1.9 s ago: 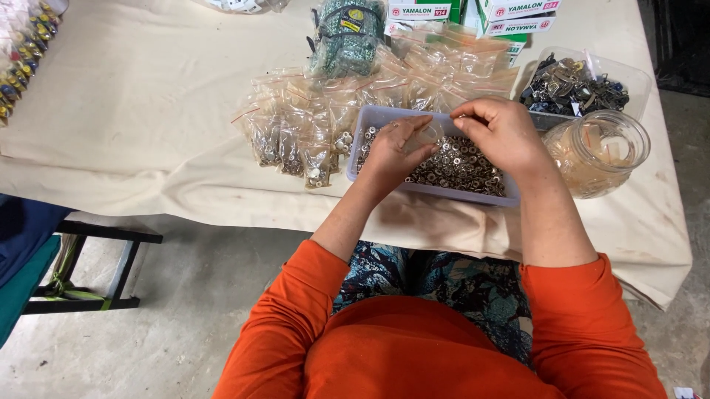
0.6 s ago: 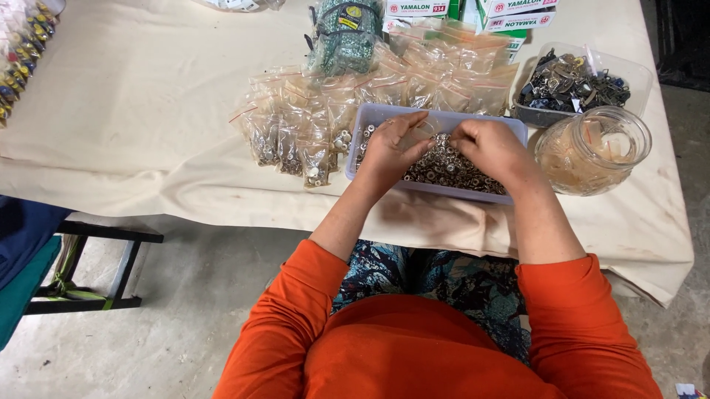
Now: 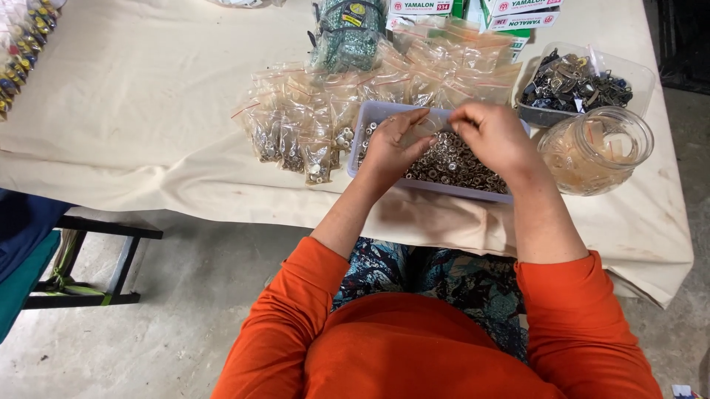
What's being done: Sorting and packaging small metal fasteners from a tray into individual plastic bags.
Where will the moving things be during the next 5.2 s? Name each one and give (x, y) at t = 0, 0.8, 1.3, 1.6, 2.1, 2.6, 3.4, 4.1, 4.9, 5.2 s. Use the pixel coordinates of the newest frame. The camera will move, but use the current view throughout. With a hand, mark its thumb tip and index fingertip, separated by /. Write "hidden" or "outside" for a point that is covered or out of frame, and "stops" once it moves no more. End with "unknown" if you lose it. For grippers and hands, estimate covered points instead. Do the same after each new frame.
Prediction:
small clear zip bag with metal fasteners: (419, 131) (421, 132) (419, 131) (418, 131) (421, 131) (419, 133) (417, 134) (408, 122) (419, 132) (417, 128)
left hand: (433, 141)/(426, 111) (433, 142)/(429, 111) (434, 141)/(429, 111) (433, 139)/(428, 109) (434, 142)/(430, 111) (436, 142)/(431, 111) (437, 140)/(432, 112) (422, 125)/(408, 94) (434, 143)/(427, 112) (433, 138)/(423, 108)
right hand: (457, 132)/(447, 125) (460, 127)/(461, 121) (451, 147)/(447, 140) (429, 172)/(426, 166) (462, 131)/(462, 123) (445, 124)/(437, 105) (446, 119)/(432, 119) (426, 158)/(417, 159) (437, 119)/(430, 107) (458, 153)/(450, 139)

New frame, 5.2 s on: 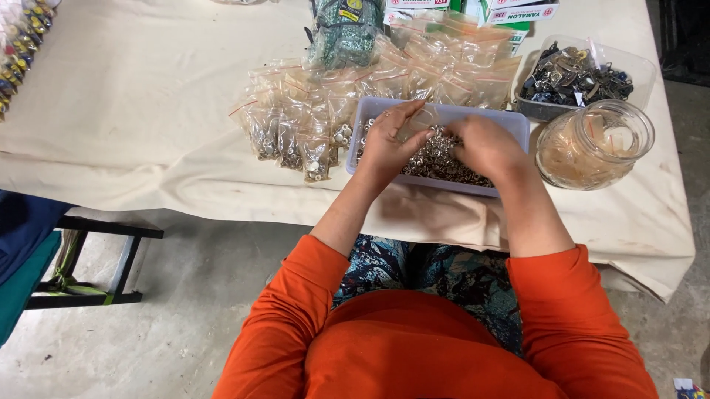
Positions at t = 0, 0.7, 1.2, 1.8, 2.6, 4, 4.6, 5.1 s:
small clear zip bag with metal fasteners: (415, 124) (415, 123) (416, 128) (431, 131) (395, 233) (263, 136) (262, 131) (268, 131)
left hand: (431, 134)/(422, 104) (431, 135)/(423, 103) (433, 136)/(425, 106) (443, 157)/(437, 100) (393, 233)/(402, 233) (276, 173)/(238, 129) (268, 156)/(241, 120) (281, 159)/(244, 126)
right hand: (457, 149)/(448, 135) (467, 136)/(461, 133) (433, 108)/(427, 103) (452, 122)/(448, 119) (409, 232)/(403, 217) (445, 251)/(434, 235) (449, 258)/(441, 242) (604, 139)/(596, 130)

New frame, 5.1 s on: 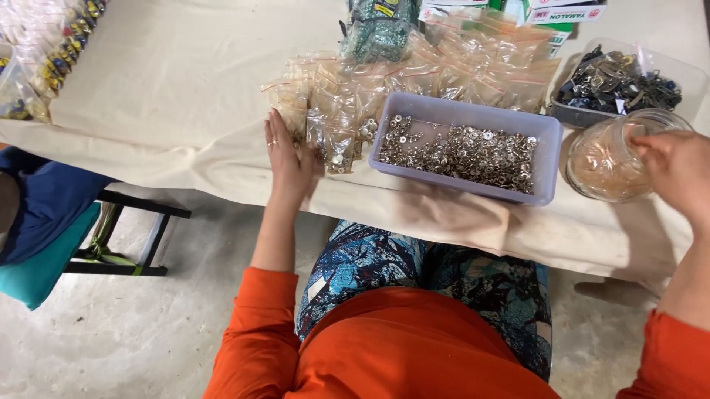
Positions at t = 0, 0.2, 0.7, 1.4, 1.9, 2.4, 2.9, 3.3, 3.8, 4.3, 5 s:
small clear zip bag: hidden hidden (668, 146) (466, 185) (461, 186) (455, 180) (470, 176) (443, 199) (450, 215) (448, 248) (428, 281)
left hand: (305, 148)/(273, 114) (358, 159)/(324, 122) (405, 197)/(394, 154) (456, 172)/(474, 157) (442, 171)/(459, 161) (419, 167)/(437, 153) (455, 201)/(445, 158) (441, 186)/(452, 168) (451, 219)/(466, 193) (459, 268)/(476, 234) (436, 288)/(460, 272)
right hand: (642, 148)/(634, 138) (636, 148)/(627, 134) (670, 122)/(671, 118) (481, 200)/(506, 158) (487, 196)/(486, 194) (480, 196)/(469, 205) (494, 199)/(492, 181) (471, 230)/(464, 208) (459, 219)/(454, 211) (458, 269)/(437, 244) (455, 290)/(428, 274)

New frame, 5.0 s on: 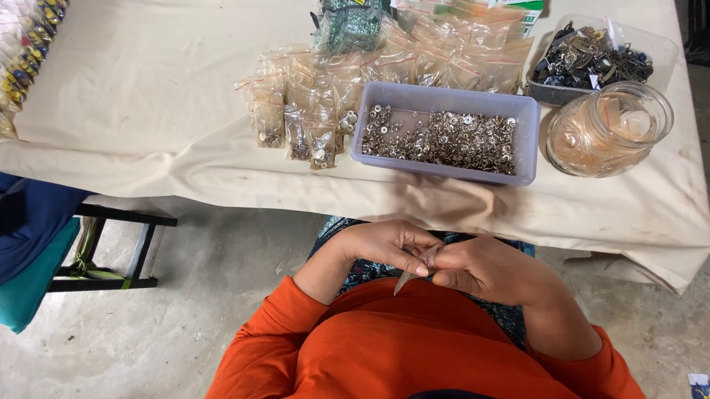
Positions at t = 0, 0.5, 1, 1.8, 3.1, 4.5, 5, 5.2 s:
small clear zip bag: (415, 268) (412, 238) (406, 226) (419, 115) (426, 123) (426, 124) (425, 123) (419, 118)
left hand: (423, 275)/(446, 257) (417, 243)/(437, 224) (417, 234)/(435, 205) (433, 130)/(421, 89) (433, 138)/(428, 102) (435, 138)/(428, 103) (434, 137)/(426, 103) (431, 129)/(420, 98)
right hand: (442, 275)/(414, 262) (486, 146)/(486, 157) (470, 127)/(456, 114) (471, 135)/(463, 129) (455, 109)/(443, 97) (469, 129)/(463, 125) (445, 107)/(439, 103) (447, 129)/(440, 127)

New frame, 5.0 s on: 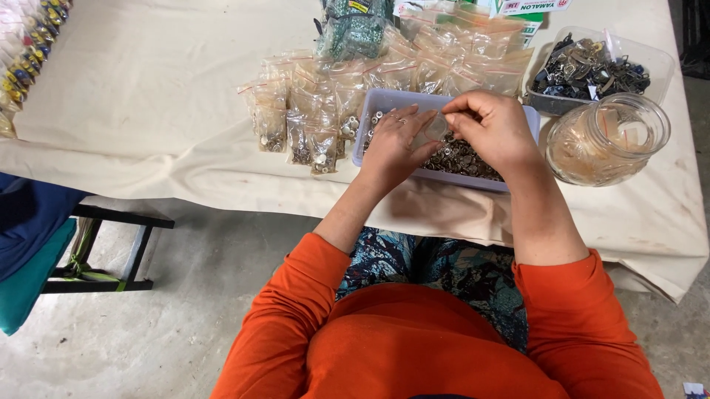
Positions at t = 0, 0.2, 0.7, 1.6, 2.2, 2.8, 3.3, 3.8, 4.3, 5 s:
right hand: (451, 116)/(445, 112) (452, 138)/(445, 136) (463, 140)/(454, 139) (473, 111)/(468, 102) (451, 115)/(443, 107) (465, 149)/(466, 143) (477, 133)/(474, 129) (450, 124)/(448, 116) (464, 111)/(460, 110) (478, 129)/(476, 126)

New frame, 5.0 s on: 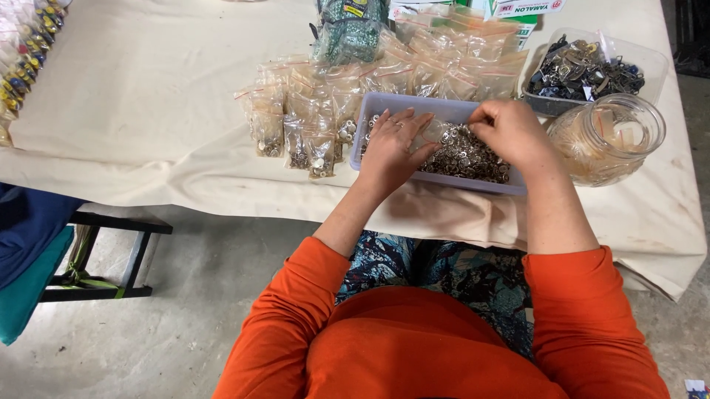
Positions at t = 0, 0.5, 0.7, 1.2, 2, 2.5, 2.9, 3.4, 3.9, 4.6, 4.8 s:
right hand: (474, 131)/(472, 128) (464, 121)/(457, 122) (450, 114)/(447, 109) (452, 146)/(449, 133) (470, 131)/(462, 125) (452, 124)/(439, 120) (457, 166)/(452, 152) (471, 130)/(466, 129) (449, 127)/(443, 120) (455, 116)/(444, 110) (462, 166)/(454, 137)

